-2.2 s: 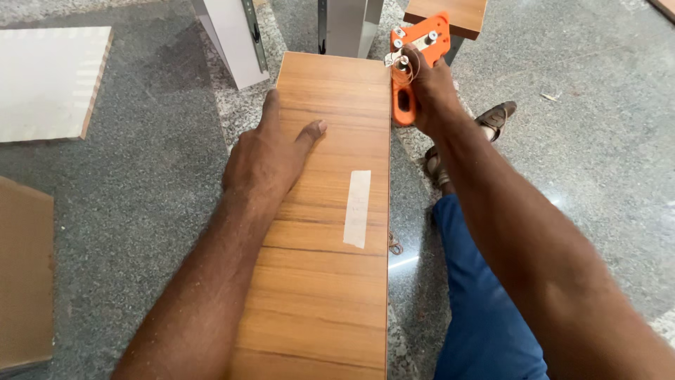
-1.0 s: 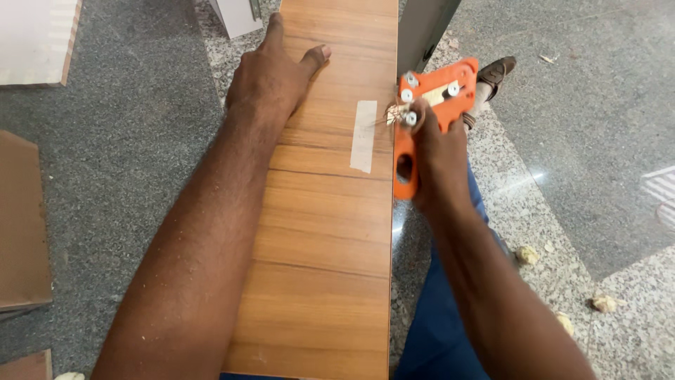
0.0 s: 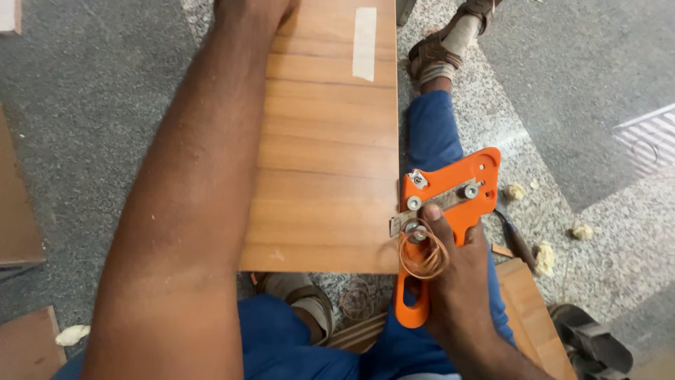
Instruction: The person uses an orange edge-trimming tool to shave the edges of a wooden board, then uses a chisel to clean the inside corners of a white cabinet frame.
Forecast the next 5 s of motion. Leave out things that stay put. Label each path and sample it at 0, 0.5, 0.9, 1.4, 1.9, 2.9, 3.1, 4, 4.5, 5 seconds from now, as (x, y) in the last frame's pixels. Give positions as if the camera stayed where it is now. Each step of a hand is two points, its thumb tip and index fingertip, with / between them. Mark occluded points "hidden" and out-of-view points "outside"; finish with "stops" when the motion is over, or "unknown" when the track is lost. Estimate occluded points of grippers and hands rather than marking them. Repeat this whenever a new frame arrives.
orange edge-trimming tool: (437, 217) (442, 243) (447, 246) (497, 137) (432, 27) (422, 21) (413, 22) (391, 25) (405, 23) (417, 22)
wood-grain board with tape label: (327, 79) (329, 75) (330, 73) (287, 94) (245, 98) (236, 82) (236, 81) stops
right hand: (431, 205)/(427, 213) (439, 227)/(435, 229) (449, 240)/(432, 229) (495, 115)/(462, 137) (423, 9)/(412, 36) (418, 6)/(405, 28) (409, 13)/(396, 31) (381, 21)/(381, 40) (397, 22)/(402, 39) (409, 6)/(403, 36)

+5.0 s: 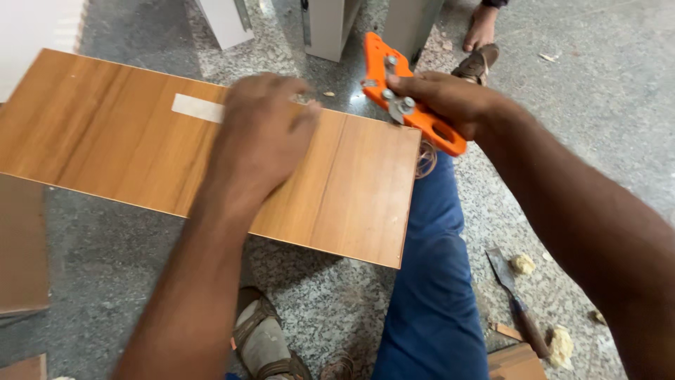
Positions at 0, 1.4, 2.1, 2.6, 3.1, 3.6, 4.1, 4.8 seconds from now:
orange edge-trimming tool: (405, 95) (349, 102) (362, 120) (392, 141) (414, 163) (405, 155) (427, 184) (453, 178)
wood-grain board with tape label: (211, 153) (243, 140) (236, 133) (236, 121) (236, 120) (240, 122) (241, 119) (239, 131)
left hand: (301, 110)/(285, 98) (195, 104)/(118, 94) (180, 101)/(110, 91) (169, 90)/(107, 77) (168, 90)/(108, 59) (176, 90)/(119, 60) (172, 83)/(119, 54) (162, 120)/(140, 92)
right hand: (395, 82)/(392, 106) (336, 88)/(332, 110) (346, 110)/(353, 134) (377, 131)/(375, 146) (398, 149)/(396, 161) (395, 142)/(392, 161) (424, 165)/(413, 179) (455, 162)/(447, 160)

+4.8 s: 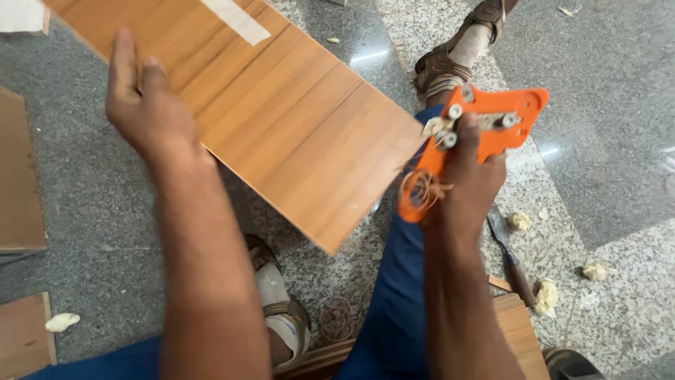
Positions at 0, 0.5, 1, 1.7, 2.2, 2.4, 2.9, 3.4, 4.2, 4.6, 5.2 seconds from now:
orange edge-trimming tool: (466, 135) (477, 90) (483, 81) (481, 139) (475, 180) (478, 192) (475, 209) (492, 198) outside outside outside
wood-grain board with tape label: (234, 82) (207, 143) (217, 127) (212, 108) (208, 100) (212, 96) (214, 98) (246, 113) (318, 124) (325, 123) (321, 129)
left hand: (148, 64)/(122, 31) (178, 171)/(67, 145) (403, 59)/(358, 91) (390, 40)/(358, 57) (382, 31)/(353, 45) (383, 30)/(357, 37) (386, 33)/(359, 38) (63, 10)/(7, 17) (183, 249)/(192, 236) (305, 55)/(262, 8) outside/(286, 1)
right hand: (470, 117)/(460, 116) (473, 71)/(461, 77) (481, 60)/(468, 70) (478, 119)/(464, 132) (475, 158)/(460, 174) (477, 173)/(462, 185) (482, 192)/(469, 182) (499, 182)/(477, 176) outside outside outside

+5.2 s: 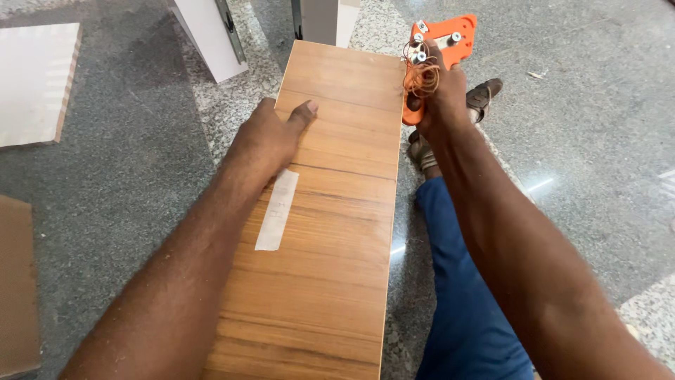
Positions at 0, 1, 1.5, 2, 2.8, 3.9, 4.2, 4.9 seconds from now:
orange edge-trimming tool: (433, 57) (423, 32) (399, 22) (413, 31) (460, 122) (451, 133) (455, 143) (455, 139)
wood-grain board with tape label: (322, 216) (328, 215) (331, 215) (317, 209) (234, 161) (223, 170) (223, 164) (220, 162)
left hand: (314, 104)/(280, 110) (306, 101)/(274, 115) (310, 104)/(278, 113) (309, 89)/(290, 100) (415, 81)/(397, 70) (393, 80)/(386, 83) (390, 81)/(383, 85) (387, 79)/(381, 87)
right hand: (428, 40)/(420, 55) (415, 14)/(414, 33) (389, 13)/(398, 29) (407, 20)/(404, 50) (455, 112)/(442, 134) (443, 121)/(435, 142) (449, 130)/(440, 148) (447, 124)/(439, 148)

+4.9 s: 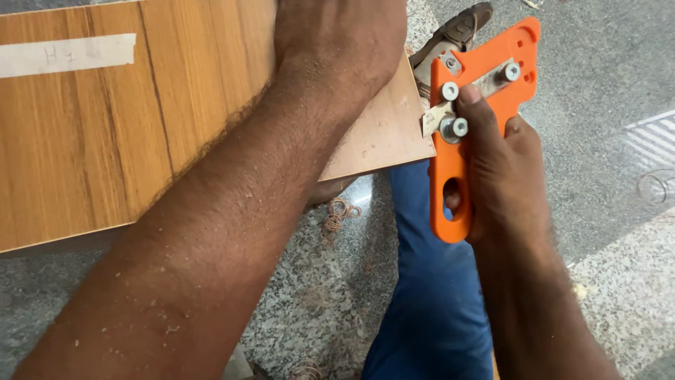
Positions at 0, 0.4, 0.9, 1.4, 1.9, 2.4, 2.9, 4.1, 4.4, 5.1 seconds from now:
orange edge-trimming tool: (475, 114) (478, 127) (484, 122) (483, 128) (504, 122) (439, 45) (444, 55) (450, 90) (473, 111) (549, 139)
wood-grain board with tape label: (80, 120) (82, 131) (82, 127) (83, 127) (86, 132) (82, 129) (84, 124) (78, 122) (91, 107) (193, 85)
left hand: outside/(365, 12) outside/(368, 5) (375, 2)/(365, 19) (378, 12)/(366, 24) (376, 5)/(365, 17) outside/(368, 12) (379, 4)/(364, 15) outside/(352, 12) outside/(349, 5) outside
right hand: (468, 89)/(446, 124) (474, 100)/(448, 133) (476, 97)/(447, 125) (479, 103)/(449, 131) (502, 98)/(467, 129) (435, 25)/(417, 55) (434, 36)/(416, 67) (443, 69)/(428, 98) (464, 95)/(443, 120) (592, 119)/(515, 101)

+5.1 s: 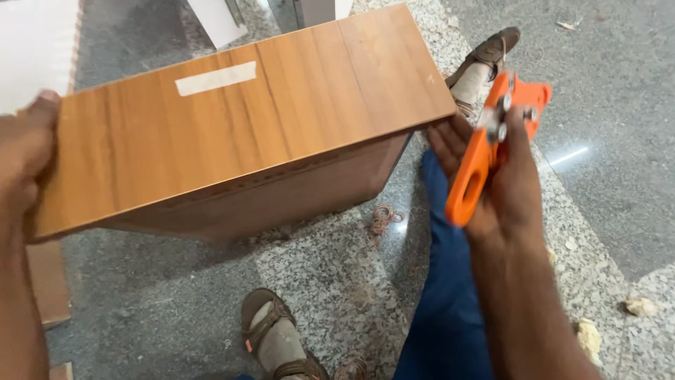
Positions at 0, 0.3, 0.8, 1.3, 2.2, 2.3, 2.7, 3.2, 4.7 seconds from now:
orange edge-trimming tool: (500, 133) (493, 36) outside outside (457, 9) (455, 14) (451, 40) (448, 97) (466, 311)
wood-grain board with tape label: (243, 114) (286, 152) (332, 167) (346, 178) (348, 166) (346, 165) (347, 157) (348, 150) (365, 111)
left hand: (57, 105)/(73, 123) (95, 262)/(113, 266) (192, 287)/(170, 270) (339, 87)/(282, 41) (327, 79)/(271, 35) (326, 79)/(270, 34) (327, 74)/(269, 28) (325, 75)/(271, 29) (289, 83)/(294, 109)
right hand: (522, 114)/(475, 108) (508, 9)/(461, 27) outside outside outside/(446, 10) outside/(442, 14) (442, 16)/(431, 39) (438, 76)/(429, 97) (468, 299)/(450, 301)

